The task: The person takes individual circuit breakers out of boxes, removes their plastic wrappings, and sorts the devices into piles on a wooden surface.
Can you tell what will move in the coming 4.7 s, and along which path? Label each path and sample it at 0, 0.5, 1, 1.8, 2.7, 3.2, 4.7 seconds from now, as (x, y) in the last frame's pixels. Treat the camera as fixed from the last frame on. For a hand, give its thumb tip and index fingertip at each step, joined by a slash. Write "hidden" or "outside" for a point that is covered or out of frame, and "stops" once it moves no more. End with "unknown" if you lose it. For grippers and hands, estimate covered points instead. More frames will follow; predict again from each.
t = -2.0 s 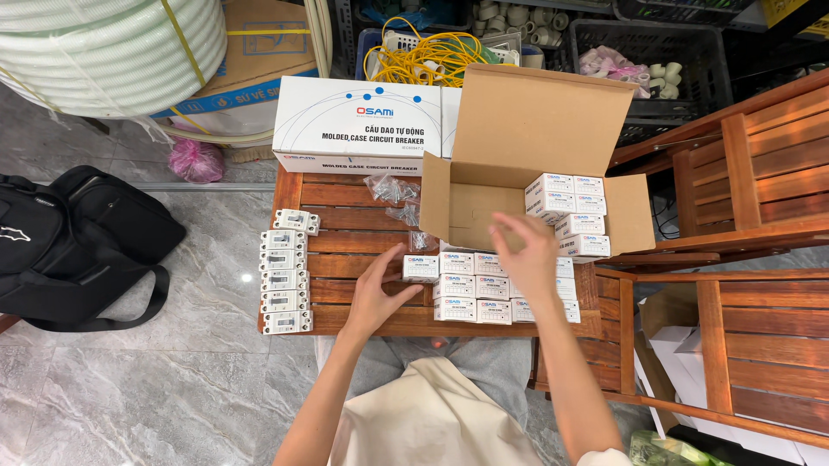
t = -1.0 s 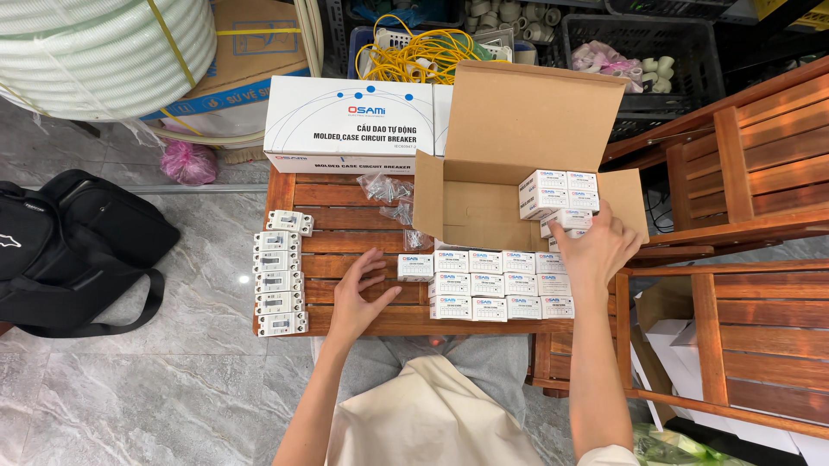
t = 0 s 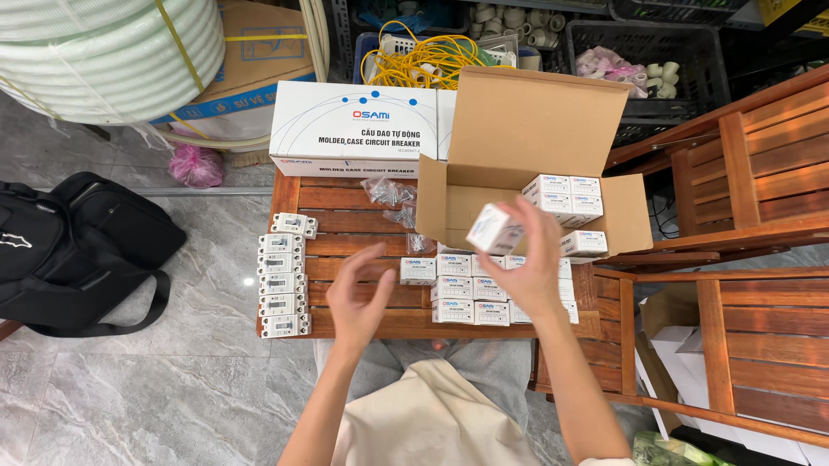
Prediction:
small white OSAMI box: (495, 230) (435, 253) (433, 253) (430, 260) (432, 263) (431, 268) (402, 266)
left hand: (390, 272)/(378, 250) (433, 270)/(420, 229) (424, 277)/(421, 238) (411, 284)/(422, 241) (417, 279)/(416, 243) (420, 283)/(421, 240) (405, 269)/(381, 241)
right hand: (480, 249)/(519, 198) (438, 268)/(430, 235) (426, 265)/(423, 241) (423, 279)/(418, 244) (430, 280)/(422, 241) (431, 286)/(422, 245) (405, 310)/(404, 248)

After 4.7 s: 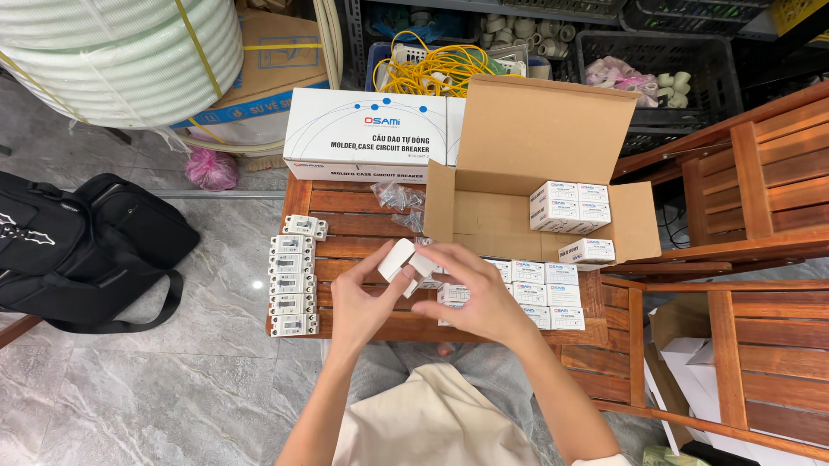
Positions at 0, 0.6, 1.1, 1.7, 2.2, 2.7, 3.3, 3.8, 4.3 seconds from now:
small white OSAMI box: (409, 265) (416, 271) (421, 266) (374, 258) (386, 272) stops
white circuit breaker: (304, 227) (304, 227) (304, 227) (304, 227) (304, 227) (304, 227) (310, 225) (374, 245) (418, 259)
left hand: (412, 271)/(390, 244) (401, 279)/(402, 238) (417, 294)/(400, 240) (385, 286)/(359, 265) (395, 300)/(373, 276) (327, 264)/(327, 253) (329, 233)/(291, 213) (397, 256)/(359, 213) (436, 288)/(396, 246)
right hand: (411, 311)/(412, 250) (448, 260)/(444, 242) (442, 257)/(446, 239) (427, 265)/(441, 232) (452, 253)/(464, 224) (463, 254)/(466, 236) (458, 258)/(457, 246) (422, 267)/(419, 235) (442, 254)/(437, 228)

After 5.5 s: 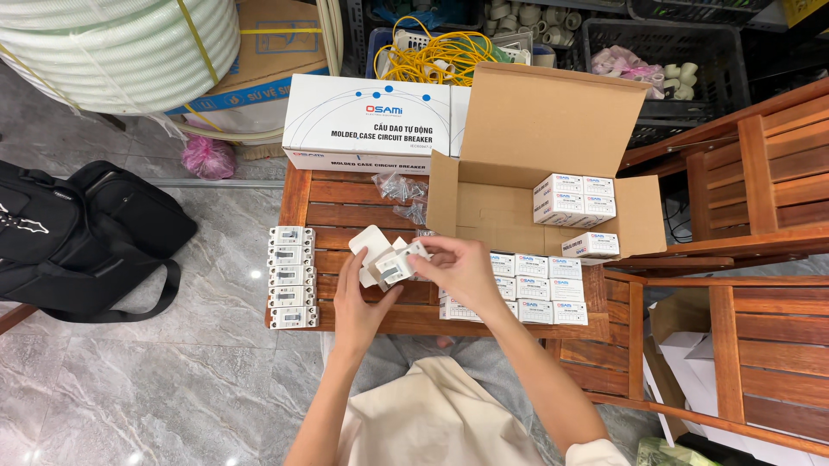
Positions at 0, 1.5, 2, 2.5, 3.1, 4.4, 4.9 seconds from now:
small clear bag of screws: (411, 212) (411, 212) (411, 212) (403, 208) (392, 202) (413, 269) (402, 264)
left hand: (399, 288)/(363, 247) (385, 293)/(371, 256) (384, 292)/(365, 250) (388, 293)/(374, 258) (379, 285)/(348, 256) (410, 280)/(409, 266) (353, 260)/(352, 253)
right hand: (414, 265)/(414, 245) (390, 271)/(395, 265) (401, 235)/(405, 229) (400, 204)/(394, 207) (402, 207)/(395, 201) (426, 276)/(417, 264) (412, 264)/(406, 255)

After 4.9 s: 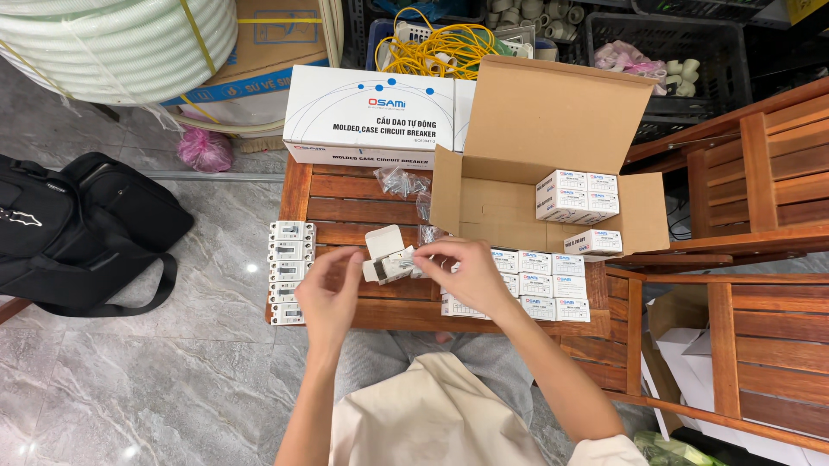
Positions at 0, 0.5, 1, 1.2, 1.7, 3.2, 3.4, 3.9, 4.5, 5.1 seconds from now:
small white OSAMI box: (389, 261) (380, 256) (388, 262) (390, 260) (390, 259) (390, 267) (389, 266) (391, 269) (425, 286) (434, 286)
left hand: (358, 256)/(357, 249) (362, 274)/(359, 270) (369, 269)/(371, 261) (381, 275)/(377, 261) (395, 270)/(381, 261) (383, 276)/(378, 273) (383, 272)/(373, 259) (392, 285)/(379, 257) (422, 300)/(400, 259) (425, 296)/(429, 288)
right hand: (418, 261)/(412, 251) (381, 264)/(383, 268) (430, 254)/(427, 248) (421, 267)/(411, 262) (405, 230)/(405, 211) (400, 271)/(405, 270) (400, 273)/(406, 272) (412, 260)/(406, 252) (462, 228)/(458, 214) (466, 236)/(461, 221)

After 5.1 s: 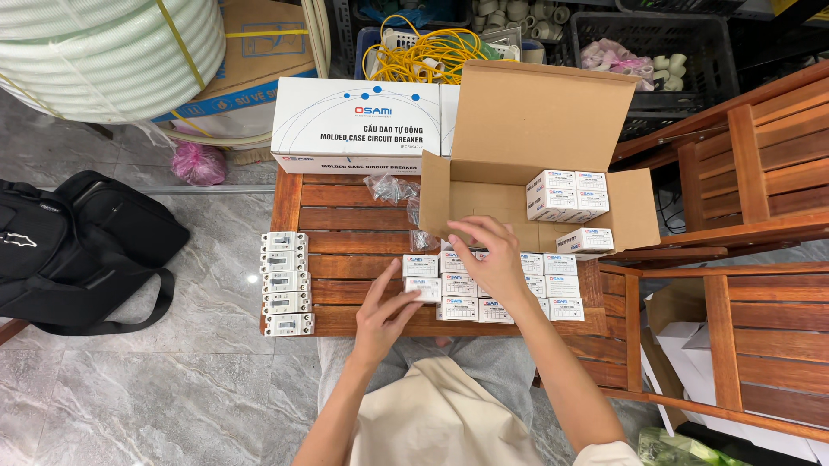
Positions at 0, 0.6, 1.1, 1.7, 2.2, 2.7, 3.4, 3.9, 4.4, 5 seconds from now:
small white OSAMI box: (584, 241) (584, 241) (584, 240) (524, 220) (442, 254) (430, 259) (427, 259) (424, 278) (386, 261) (371, 271)
left hand: (415, 300)/(419, 292) (424, 300)/(398, 255) (425, 301)/(399, 257) (415, 286)/(390, 261) (436, 270)/(418, 233) (422, 283)/(411, 235) (406, 292)/(396, 280) (382, 264)/(423, 236) (399, 273)/(362, 242) (367, 283)/(363, 273)
right hand: (453, 238)/(447, 224) (460, 248)/(454, 236) (576, 240)/(606, 240) (505, 237)/(546, 202) (435, 279)/(447, 230) (429, 271)/(427, 248) (434, 270)/(423, 248) (409, 304)/(433, 247) (389, 304)/(413, 238) (385, 293)/(399, 248)

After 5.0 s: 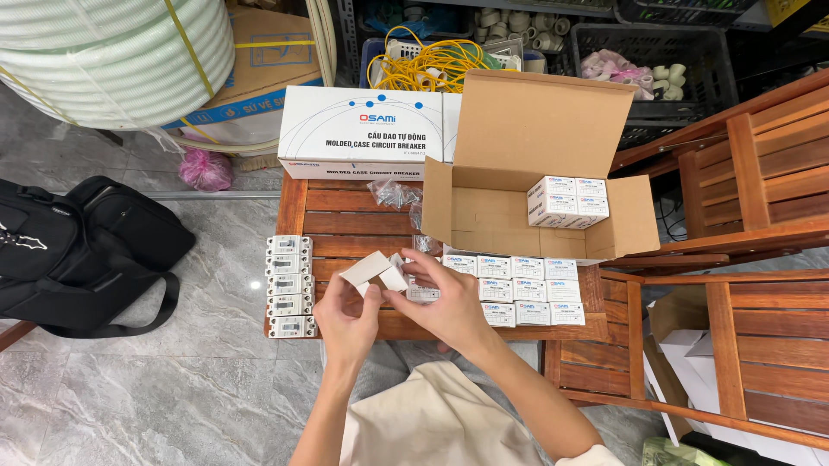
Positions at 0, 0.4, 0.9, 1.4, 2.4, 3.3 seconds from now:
small white OSAMI box: (376, 273) (401, 267) (396, 266) (382, 271) (391, 262) (366, 272)
left hand: (372, 285)/(368, 276) (374, 283)/(375, 273) (369, 289)/(381, 264) (371, 281)/(372, 270) (372, 277)/(378, 249) (378, 291)/(357, 275)
right hand: (389, 294)/(403, 250) (430, 264)/(427, 244) (414, 277)/(422, 256) (407, 273)/(411, 265) (418, 264)/(416, 259) (435, 256)/(432, 243)

